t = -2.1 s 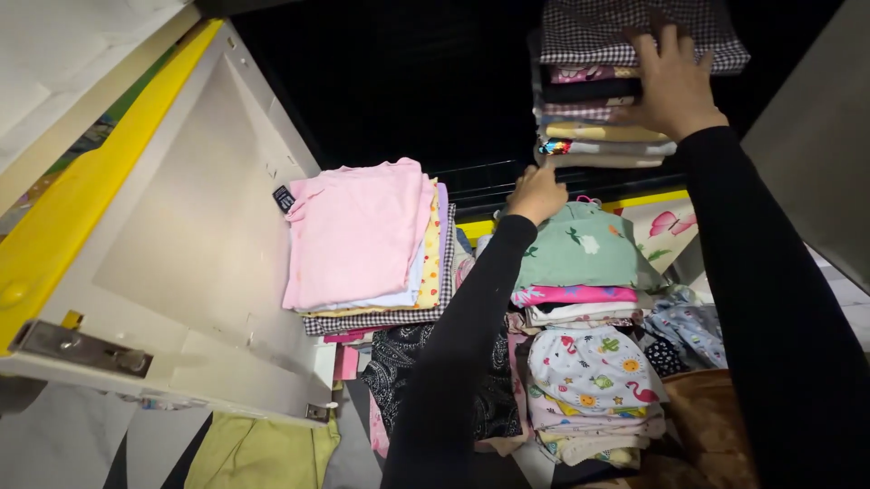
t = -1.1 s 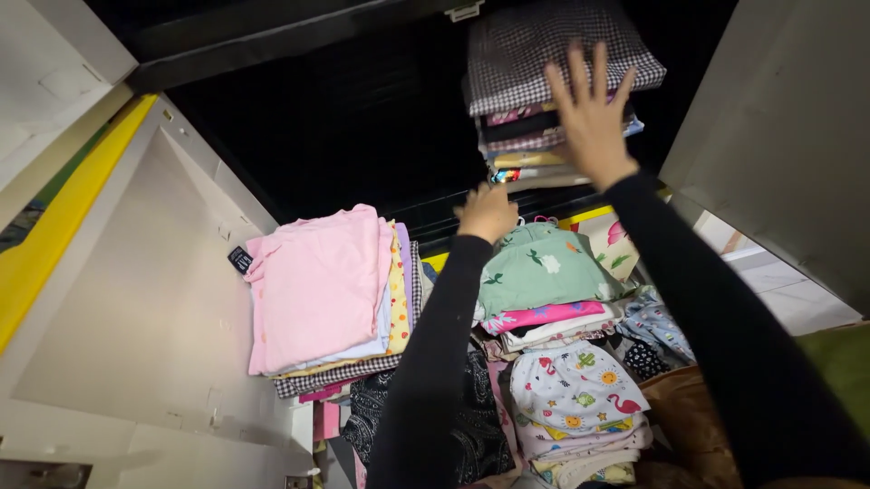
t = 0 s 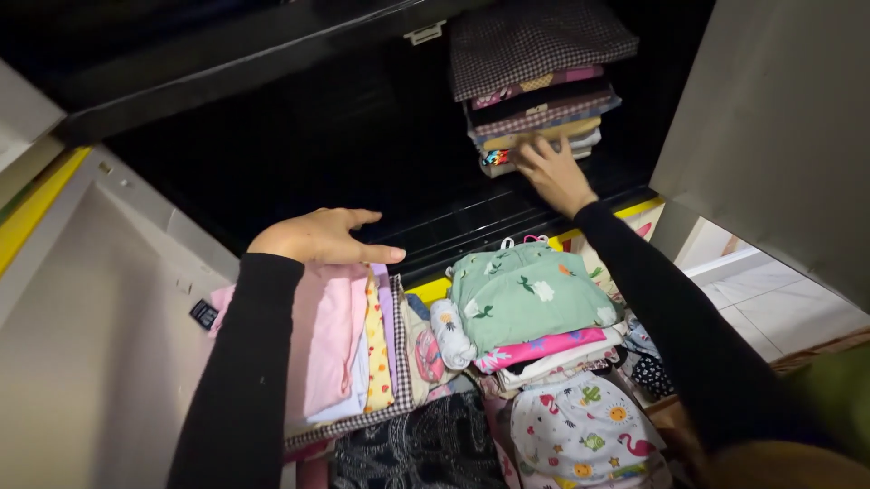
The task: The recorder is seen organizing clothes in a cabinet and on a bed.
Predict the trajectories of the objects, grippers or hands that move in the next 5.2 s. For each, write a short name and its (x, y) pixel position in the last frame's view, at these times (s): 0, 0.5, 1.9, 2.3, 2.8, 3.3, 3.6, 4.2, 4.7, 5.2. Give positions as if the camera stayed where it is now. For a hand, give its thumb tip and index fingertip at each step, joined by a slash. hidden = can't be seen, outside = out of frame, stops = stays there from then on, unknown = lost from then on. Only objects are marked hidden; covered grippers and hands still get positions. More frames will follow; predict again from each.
stack of folded clothes with checkered top: (537, 84) (531, 78) (534, 50) (522, 56) (500, 49) (491, 104) stops
left hand: (398, 251)/(369, 213) (329, 61)/outside (256, 32)/(279, 14) (252, 33)/(271, 8) (249, 25)/outside (358, 178)/(345, 178) (342, 229)/(337, 254) (316, 269)/(307, 281) (333, 257)/(332, 273) (329, 254)/(329, 270)
right hand: (531, 175)/(509, 153) (516, 187)/(513, 139) (510, 152)/(511, 110) (521, 141)/(503, 108) (497, 148)/(482, 94) (459, 271)/(454, 238) (462, 320)/(454, 281) (418, 309)/(409, 297) (422, 336)/(420, 323) (401, 356)/(403, 366)

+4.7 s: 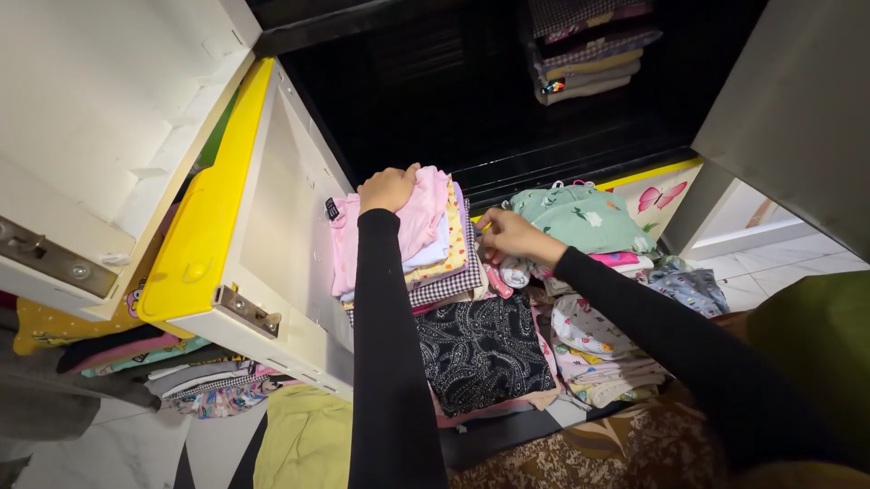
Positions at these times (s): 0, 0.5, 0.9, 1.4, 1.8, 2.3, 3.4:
stack of folded clothes with light pink top: (397, 231) (397, 231) (393, 230) (381, 230) (379, 227) (379, 218) (381, 221)
folded checkered garment: (438, 287) (440, 285) (430, 285) (439, 251) (415, 273) (422, 283) (435, 277)
left hand: (415, 166)/(408, 182) (412, 164)/(406, 180) (397, 177)/(373, 163) (420, 272)/(402, 196) (414, 264)/(400, 206) (422, 244)/(392, 201) (429, 274)/(391, 195)
right hand: (480, 237)/(478, 229) (468, 242)/(466, 253) (464, 221)/(446, 236) (462, 224)/(444, 232) (461, 223)/(435, 245) (460, 214)/(432, 239) (451, 238)/(437, 241)

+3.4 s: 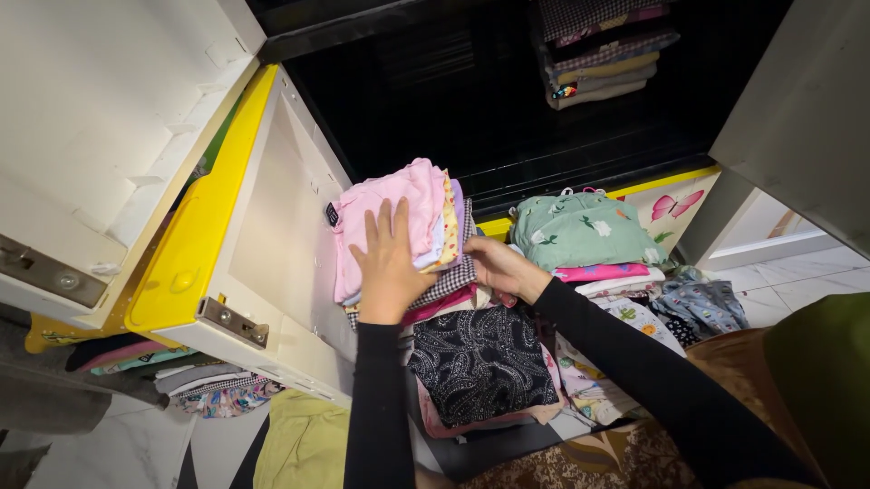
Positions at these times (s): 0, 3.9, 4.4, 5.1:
stack of folded clothes with light pink top: (394, 224) hidden hidden (458, 245)

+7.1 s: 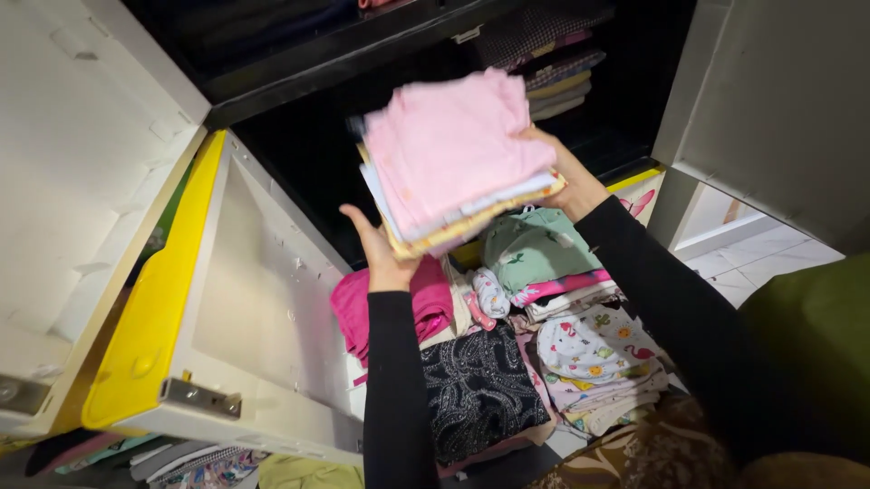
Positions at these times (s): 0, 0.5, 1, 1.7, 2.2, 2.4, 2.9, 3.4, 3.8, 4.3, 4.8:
stack of folded clothes with light pink top: (455, 156) (522, 139) (529, 141) (562, 122) (556, 119) (546, 126) stops
folded hot pink and cream clothes: (394, 306) (394, 306) (394, 306) (394, 306) (394, 306) (394, 306) (253, 362) (230, 372) (251, 345) (253, 324) (252, 325)
left hand: (343, 202)/(407, 184) (486, 155)/(476, 144) (498, 169)/(479, 163) (413, 203)/(408, 196) (359, 260)/(354, 251) (364, 268)/(360, 257) (363, 277)/(362, 270) (412, 342)/(366, 273) (394, 318)/(371, 294) (389, 310)/(364, 294) (384, 300)/(363, 290)
right hand: (512, 132)/(488, 134) (561, 122)/(548, 130) (533, 140)/(535, 122) (540, 173)/(534, 137) (525, 174)/(511, 145) (455, 260)/(434, 224) (417, 345)/(379, 312) (389, 317)/(371, 284) (420, 330)/(421, 295) (435, 347)/(434, 337) (412, 277)/(407, 280)

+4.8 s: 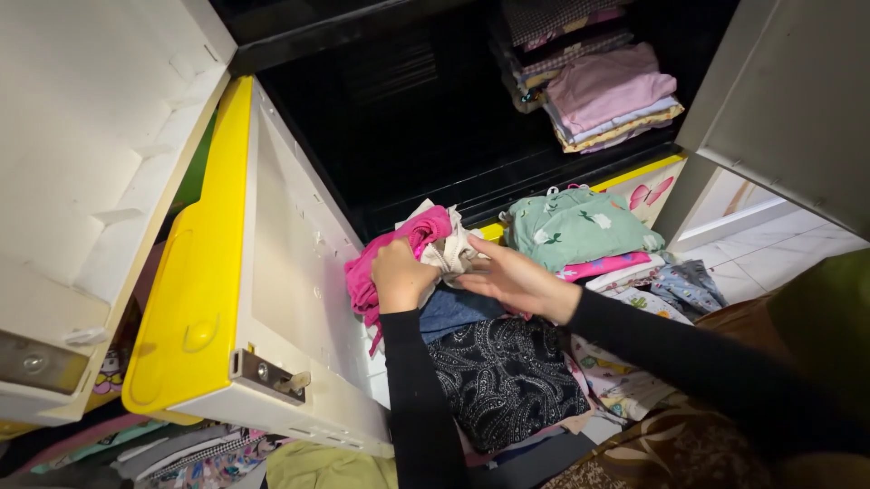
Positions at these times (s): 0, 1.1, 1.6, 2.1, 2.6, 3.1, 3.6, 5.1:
folded hot pink and cream clothes: (405, 255) (416, 245) (404, 110) (447, 154) (460, 146) (465, 137) (465, 130) (447, 109)
left hand: (436, 266)/(414, 255) (447, 244)/(422, 231) (374, 192)/(354, 175) (426, 212)/(407, 198) (443, 202)/(426, 173) (428, 197)/(412, 183) stops
right hand: (474, 241)/(460, 247) (456, 244)/(458, 229) (452, 108)/(448, 105) (478, 147)/(488, 135) (477, 159)/(487, 119) (475, 171)/(461, 142) (472, 162)/(448, 145) (472, 135)/(468, 105)

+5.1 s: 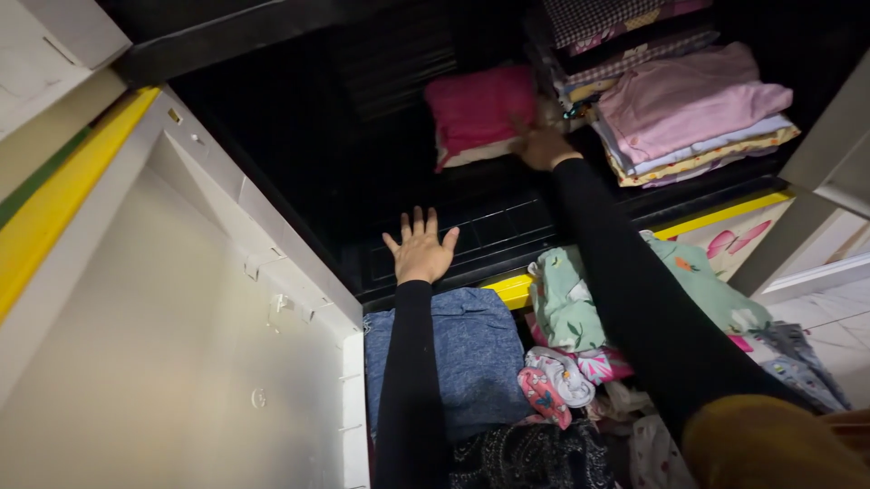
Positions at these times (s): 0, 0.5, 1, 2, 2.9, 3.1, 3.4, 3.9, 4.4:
folded hot pink and cream clothes: (483, 114) (485, 110) (472, 175) stops
folded blue denim clothes: (446, 364) (446, 364) (446, 364) (443, 391) (441, 406) (451, 408) (446, 416) (466, 412) (400, 349)
left hand: (453, 229)/(430, 207) (450, 228)/(428, 207) (449, 232)/(432, 212) (481, 335)/(468, 332) (452, 333)/(447, 330) (439, 321)/(435, 327) (431, 319)/(426, 326) (372, 292)/(393, 311) (380, 296)/(437, 267)
right hand: (512, 148)/(508, 111) (510, 153)/(502, 142) (483, 307)/(510, 288) (508, 332)/(510, 339) (462, 349)/(472, 345) (458, 348)/(461, 348) (449, 355)/(446, 354) (492, 308)/(485, 291) (487, 277)/(484, 234)

